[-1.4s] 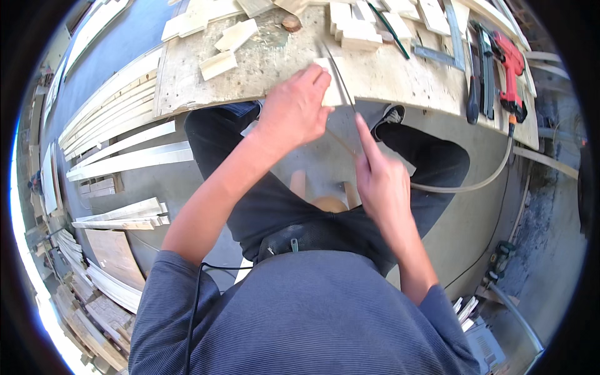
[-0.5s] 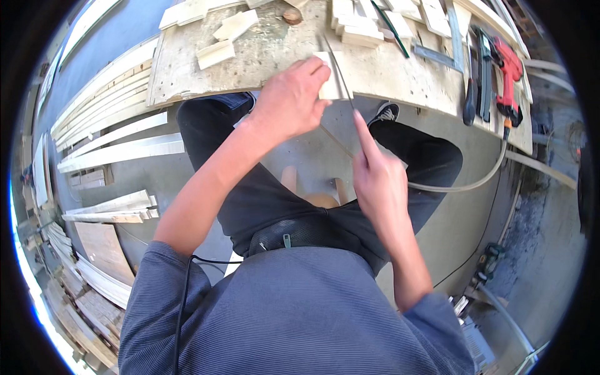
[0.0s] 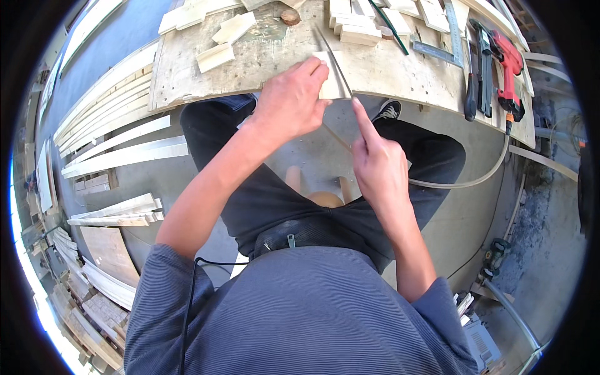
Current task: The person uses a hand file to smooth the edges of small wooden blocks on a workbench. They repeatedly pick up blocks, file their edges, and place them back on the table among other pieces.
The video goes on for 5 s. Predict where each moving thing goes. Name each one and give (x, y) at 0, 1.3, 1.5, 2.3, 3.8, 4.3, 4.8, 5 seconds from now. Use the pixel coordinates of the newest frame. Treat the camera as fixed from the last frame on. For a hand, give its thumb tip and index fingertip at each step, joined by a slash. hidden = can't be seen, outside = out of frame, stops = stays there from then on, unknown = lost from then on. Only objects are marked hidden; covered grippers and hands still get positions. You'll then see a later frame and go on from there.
hand saw with black handle: (348, 88) (356, 108) (347, 89) (353, 101) (350, 107) (326, 80) (337, 106) (326, 81)
small pale wooden block: (331, 75) (334, 74) (330, 75) (332, 75) (321, 69) stops
left hand: (324, 103)/(325, 76) (325, 101)/(328, 71) (324, 102)/(324, 74) (323, 103)/(324, 75) (315, 95)/(313, 69) (310, 95)/(307, 68) stops
right hand: (361, 149)/(359, 107) (367, 162)/(362, 121) (360, 152)/(357, 109) (361, 162)/(361, 117) (359, 170)/(357, 126) (338, 147)/(343, 103) (347, 173)/(351, 130) (341, 151)/(340, 105)

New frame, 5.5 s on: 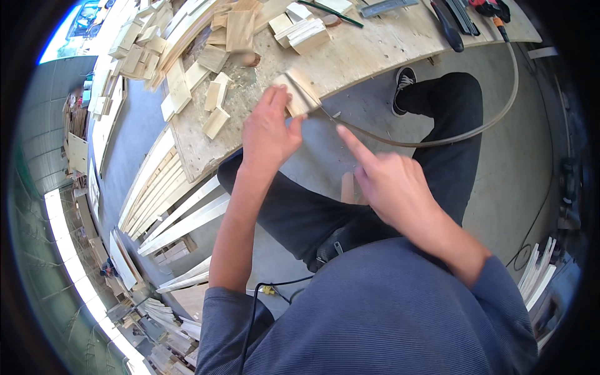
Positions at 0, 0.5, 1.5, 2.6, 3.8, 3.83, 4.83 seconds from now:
hand saw with black handle: (323, 111) (311, 98) (330, 112) (397, 75) (363, 93) (363, 93) (354, 102)
small pale wooden block: (296, 92) (300, 90) (303, 91) (293, 91) (287, 90) (288, 91) (271, 85)
left hand: (302, 116)/(288, 92) (304, 115)/(290, 90) (307, 115)/(293, 91) (294, 108)/(278, 89) (263, 107)/(264, 97) (263, 108)/(264, 98) (255, 101)/(252, 89)
right hand: (361, 167)/(343, 126) (351, 155)/(335, 114) (364, 168)/(349, 122) (419, 144)/(421, 87) (392, 148)/(384, 120) (392, 148)/(384, 119) (388, 152)/(378, 123)

